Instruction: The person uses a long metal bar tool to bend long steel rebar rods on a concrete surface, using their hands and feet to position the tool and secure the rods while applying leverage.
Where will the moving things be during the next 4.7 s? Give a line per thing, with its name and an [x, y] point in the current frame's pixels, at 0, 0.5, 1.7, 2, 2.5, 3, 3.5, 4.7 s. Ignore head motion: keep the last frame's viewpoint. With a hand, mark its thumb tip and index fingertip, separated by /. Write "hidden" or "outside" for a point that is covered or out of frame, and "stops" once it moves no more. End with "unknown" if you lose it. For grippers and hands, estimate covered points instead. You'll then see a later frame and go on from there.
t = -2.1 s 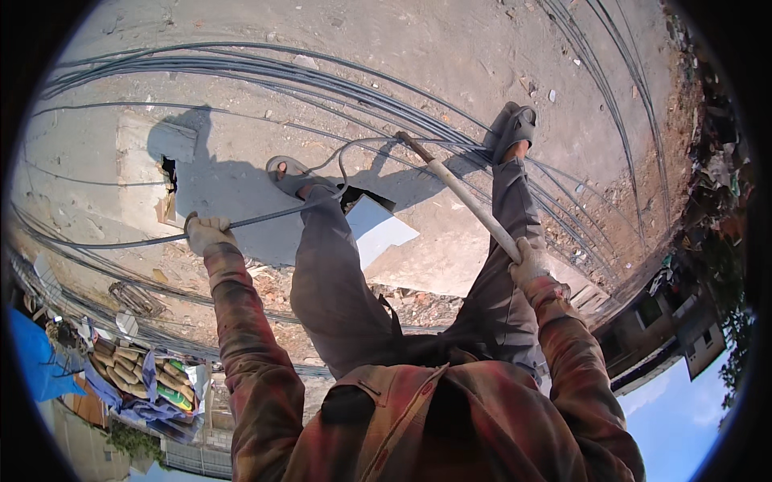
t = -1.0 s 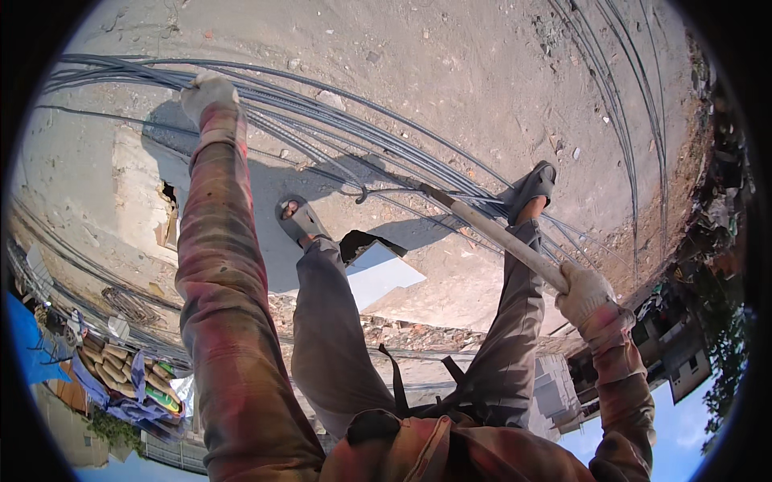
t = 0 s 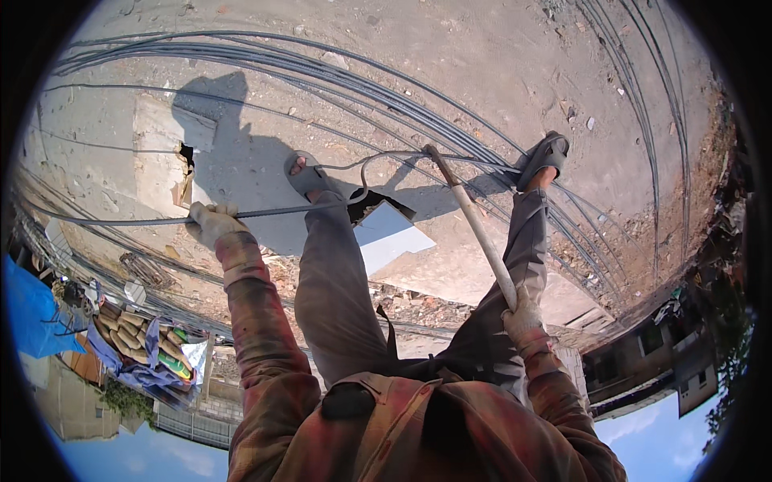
white-handled rebar bending bar: [475, 222] [472, 222] [471, 234] [473, 236] [471, 232] [471, 230] [476, 233] [510, 195]
long kinked steel rebar rod: [364, 187] [362, 184] [357, 177] [357, 179] [355, 173] [355, 173] [352, 179] [360, 149]
left hand: [197, 203]/[197, 208] [198, 207]/[199, 211] [196, 181]/[192, 184] [221, 196]/[213, 195] [201, 165]/[201, 165] [220, 158]/[218, 160] [232, 152]/[229, 156] [354, 164]/[343, 155]
right hand: [509, 312]/[520, 291] [505, 314]/[519, 292] [495, 320]/[512, 297] [495, 327]/[512, 308] [495, 318]/[506, 308] [500, 313]/[511, 302] [498, 328]/[514, 311] [571, 282]/[573, 259]

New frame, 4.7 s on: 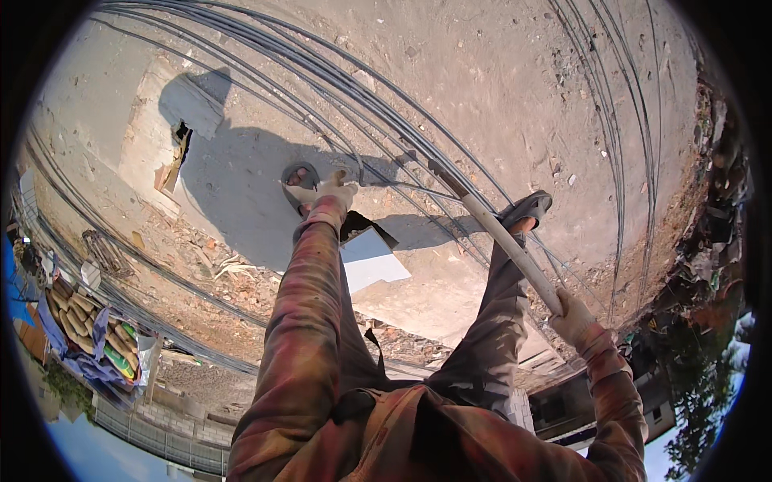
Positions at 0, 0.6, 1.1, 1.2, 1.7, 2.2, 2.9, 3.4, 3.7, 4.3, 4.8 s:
white-handled rebar bending bar: [501, 236] [511, 247] [538, 244] [546, 250] [558, 174] [650, 165] [659, 96] [666, 81] [661, 76] [649, 87] [639, 140]
long kinked steel rebar rod: [359, 172] [374, 159] [414, 117] [406, 135] [457, 106] [496, 64] [515, 62] [523, 59] [528, 58] [530, 51] [518, 59]
left hand: [351, 185]/[341, 175] [378, 160]/[366, 164] [411, 131]/[412, 146] [409, 147]/[410, 158] [444, 129]/[444, 152] [480, 100]/[484, 111] [518, 102]/[510, 107] [526, 103]/[521, 108] [534, 99]/[529, 102] [543, 96]/[538, 95] [547, 113]/[522, 108]
right hand: [549, 316]/[551, 296] [539, 340]/[538, 323] [557, 332]/[555, 315] [558, 341]/[557, 317] [617, 271]/[601, 237] [685, 258]/[675, 237] unknown

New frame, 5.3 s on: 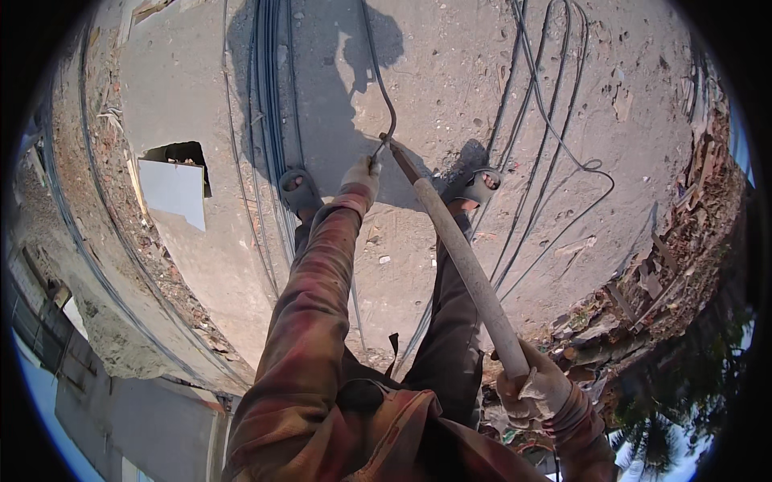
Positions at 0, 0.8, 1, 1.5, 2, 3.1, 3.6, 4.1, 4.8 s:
white-handled rebar bending bar: [463, 255] [442, 244] [483, 236] [463, 240] [456, 248] [559, 240] [678, 143] hidden hidden
long kinked steel rebar rod: [393, 122] [397, 123] [417, 130] [419, 132] [415, 132] [403, 132] [403, 132] hidden hidden
left hand: [375, 164]/[371, 163] [391, 166]/[385, 165] [407, 170]/[402, 168] [409, 167]/[408, 169] [406, 170]/[406, 169] [293, 225]/[286, 213] [344, 128]/[339, 133] unknown
right hand: [512, 382]/[495, 343] [464, 384]/[470, 342] [534, 383]/[520, 323] [486, 377]/[491, 334] [467, 381]/[471, 345] [576, 326]/[570, 322] [710, 264]/[706, 256] unknown

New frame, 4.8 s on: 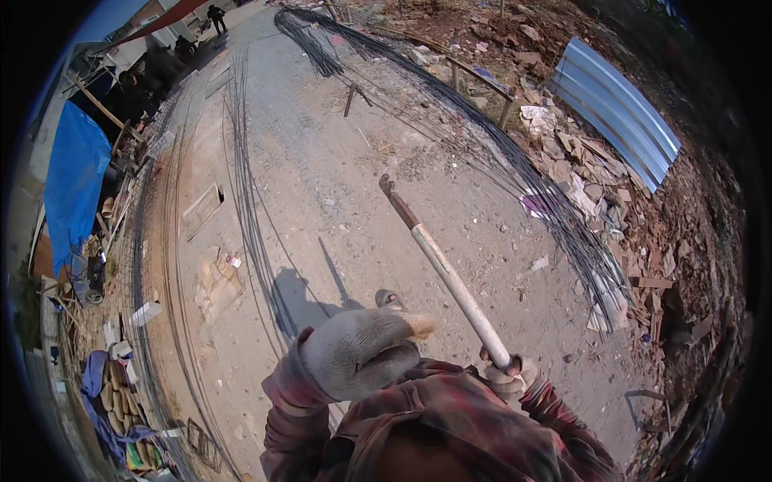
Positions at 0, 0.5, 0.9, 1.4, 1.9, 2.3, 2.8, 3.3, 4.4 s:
white-handled rebar bending bar: [449, 277] [396, 177] [377, 108] [384, 114] [391, 101] [394, 122] [394, 122] [394, 122] hidden
dark rusty rebar bending bar: [349, 101] [349, 101] [349, 101] [349, 101] [349, 101] [349, 101] [353, 102] [337, 74] [278, 54]
left hand: [405, 356]/[423, 328] [345, 109]/[352, 109] [335, 48]/[340, 47] [319, 115]/[317, 121] [340, 92]/[339, 95] [353, 90]/[354, 92] [350, 80]/[349, 81] [349, 83]/[350, 86] [267, 46]/[262, 52]
right hand: [516, 371]/[488, 357] [445, 247]/[446, 235] [409, 140]/[406, 136] [377, 106]/[383, 110] [381, 93]/[386, 96] [393, 107]/[398, 108] [357, 123]/[364, 124] [358, 86]/[362, 86] [315, 73]/[309, 78]

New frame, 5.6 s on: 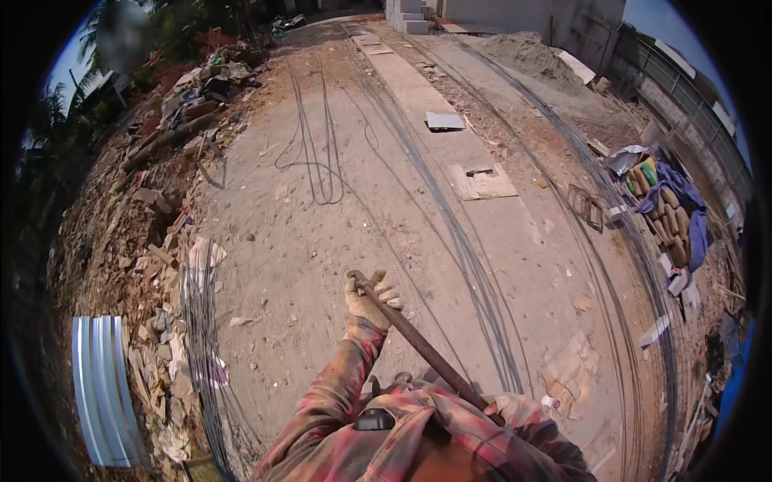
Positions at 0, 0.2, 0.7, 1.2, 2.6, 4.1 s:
dark rusty rebar bending bar: [416, 339] [412, 282] [448, 222] [403, 197] [377, 163] [366, 161]
left hand: [351, 279]/[379, 275] [356, 225]/[386, 220] [295, 324]/[296, 331] [316, 208]/[315, 215] [337, 138]/[335, 140] [381, 139]/[378, 146]
right hand: [487, 409]/[478, 410] [479, 364]/[473, 366] [448, 244]/[450, 243] [445, 219]/[445, 223] [360, 146]/[363, 155] [360, 133]/[361, 140]

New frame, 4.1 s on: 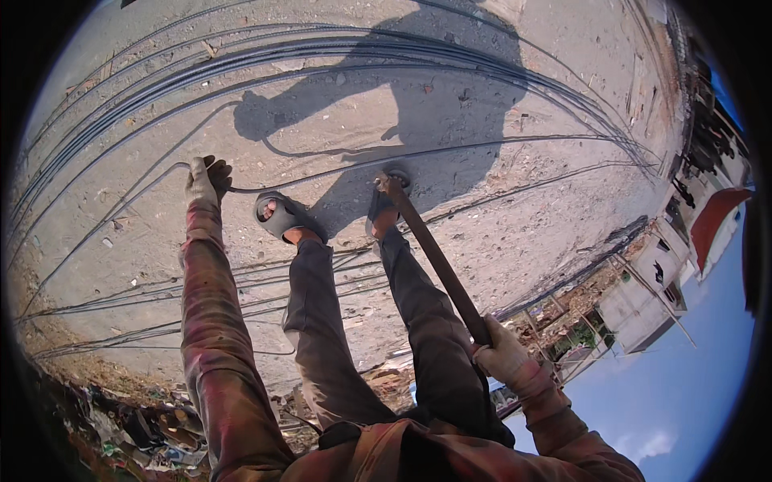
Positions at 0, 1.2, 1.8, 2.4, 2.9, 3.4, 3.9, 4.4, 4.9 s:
dark rusty rebar bending bar: [438, 261] [451, 227] [441, 188] [401, 174] outside [386, 21] [274, 51] [295, 60] [275, 4]
long kinked steel rebar rod: [211, 178] [213, 138] [229, 110] [256, 188] [243, 134] [259, 208] [254, 125] [233, 110] [240, 73]
left hand: [194, 158]/[211, 159] [210, 104]/[209, 120] [311, 123]/[322, 126] [343, 218]/[346, 217] [318, 144]/[324, 147] [336, 228]/[344, 233] [328, 144]/[334, 153] [322, 121]/[340, 101] [329, 49]/[338, 46]
right hand: [473, 346]/[479, 329] [498, 340]/[499, 317] [491, 304]/[493, 268] [559, 355]/[553, 261] [574, 39]/[538, 20] [563, 26]/[528, 23] [412, 9]/outside [417, 53]/[385, 23] outside

